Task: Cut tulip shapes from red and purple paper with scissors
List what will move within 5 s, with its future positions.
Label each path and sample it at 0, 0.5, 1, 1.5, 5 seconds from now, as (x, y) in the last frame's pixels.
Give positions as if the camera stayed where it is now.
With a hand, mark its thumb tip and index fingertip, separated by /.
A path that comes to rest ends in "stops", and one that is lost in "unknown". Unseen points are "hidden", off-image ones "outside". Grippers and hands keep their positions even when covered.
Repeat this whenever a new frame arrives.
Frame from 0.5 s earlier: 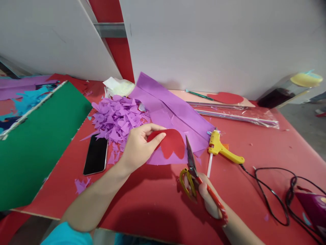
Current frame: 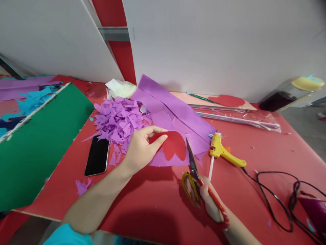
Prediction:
red tulip template stacked with purple paper: (171, 146) (172, 146) (172, 146) (172, 145) (177, 154)
left hand: (166, 136)/(167, 133) (167, 136)/(168, 133) (167, 135)/(168, 133) (166, 135)/(167, 132) (171, 144)/(174, 140)
right hand: (205, 186)/(194, 198) (204, 184)/(196, 197) (204, 185)/(197, 197) (203, 183)/(192, 194) (209, 192)/(192, 193)

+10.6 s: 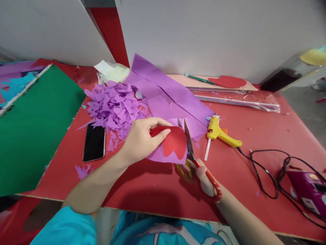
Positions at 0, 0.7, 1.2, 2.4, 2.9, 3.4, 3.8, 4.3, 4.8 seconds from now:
scissors with red and yellow handles: (191, 157) (189, 157) (188, 158) (188, 158) (189, 158) (187, 159) (186, 157) (184, 149) (178, 137)
red tulip template stacked with purple paper: (171, 142) (167, 143) (167, 144) (169, 148) (168, 149) (166, 150) (165, 148) (161, 139) (156, 145)
left hand: (168, 130)/(172, 128) (166, 130)/(169, 127) (165, 130)/(169, 128) (166, 136)/(173, 133) (168, 136)/(173, 134) (167, 136)/(172, 134) (166, 135)/(170, 134) (159, 126)/(163, 125) (156, 133)/(160, 132)
right hand: (201, 168)/(191, 175) (201, 168)/(192, 175) (202, 170)/(189, 178) (203, 169)/(183, 177) (203, 170)/(186, 177) (202, 168)/(189, 176) (195, 161)/(187, 176) (196, 144)/(180, 166) (175, 143)/(182, 141)

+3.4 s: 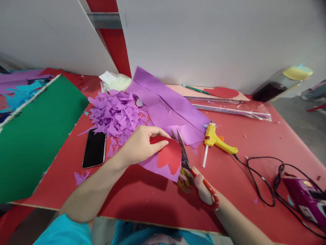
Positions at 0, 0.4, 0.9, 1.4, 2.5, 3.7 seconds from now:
scissors with red and yellow handles: (186, 165) (184, 162) (183, 154) (177, 144) (165, 142) (165, 142)
red tulip template stacked with purple paper: (166, 156) (165, 154) (161, 145) (156, 151) (163, 153) (162, 144)
left hand: (167, 142)/(171, 140) (166, 141)/(170, 141) (160, 133)/(163, 131) (156, 139)/(160, 138) (159, 147)/(158, 146) (158, 146)/(158, 145)
right hand: (200, 174)/(188, 182) (194, 167)/(186, 182) (194, 151)/(179, 172) (174, 149)/(181, 147) (167, 143)/(163, 145) (166, 150)/(168, 147)

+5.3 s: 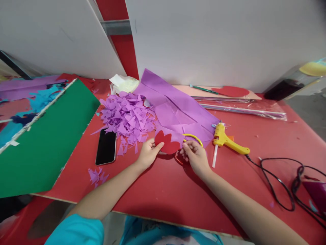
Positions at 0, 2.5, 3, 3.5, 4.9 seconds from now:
scissors with red and yellow handles: (179, 144) hidden (196, 146) hidden (201, 148)
red tulip template stacked with purple paper: (167, 142) (161, 110) (162, 112) (163, 109) (186, 127)
left hand: (167, 142)/(164, 141) (158, 110)/(156, 113) (159, 111)/(158, 113) (161, 110)/(159, 108) (181, 126)/(183, 131)

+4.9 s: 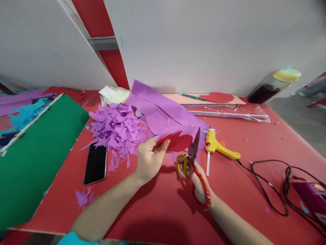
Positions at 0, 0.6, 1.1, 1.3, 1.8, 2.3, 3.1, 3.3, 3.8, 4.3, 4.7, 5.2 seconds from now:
scissors with red and yellow handles: (192, 159) (192, 160) (211, 154) (210, 154) (201, 159) (203, 158) (191, 160) (202, 157) (209, 158) (209, 158) (207, 158) (193, 158)
red tulip template stacked with purple paper: (175, 140) (173, 137) (182, 152) (180, 152) (175, 154) (176, 156) (166, 145) (174, 156) (178, 158) (177, 156) (177, 157) (162, 141)
left hand: (170, 140)/(172, 145) (170, 138)/(169, 139) (182, 153)/(181, 154) (179, 152)/(179, 154) (178, 157)/(177, 152) (176, 156)/(175, 156) (166, 143)/(155, 153) (174, 155)/(169, 160) (173, 152)/(185, 142) (176, 159)/(183, 156) (178, 159)/(183, 157) (165, 142)/(168, 137)
right hand: (187, 172)/(179, 163) (189, 170)/(181, 164) (190, 156)/(193, 158) (188, 156)/(193, 159) (184, 161)/(190, 160) (185, 160)/(188, 156) (187, 170)/(178, 161) (187, 164)/(182, 166) (187, 159)/(192, 161) (186, 159)/(190, 159) (187, 159)/(190, 163) (182, 163)/(181, 159)

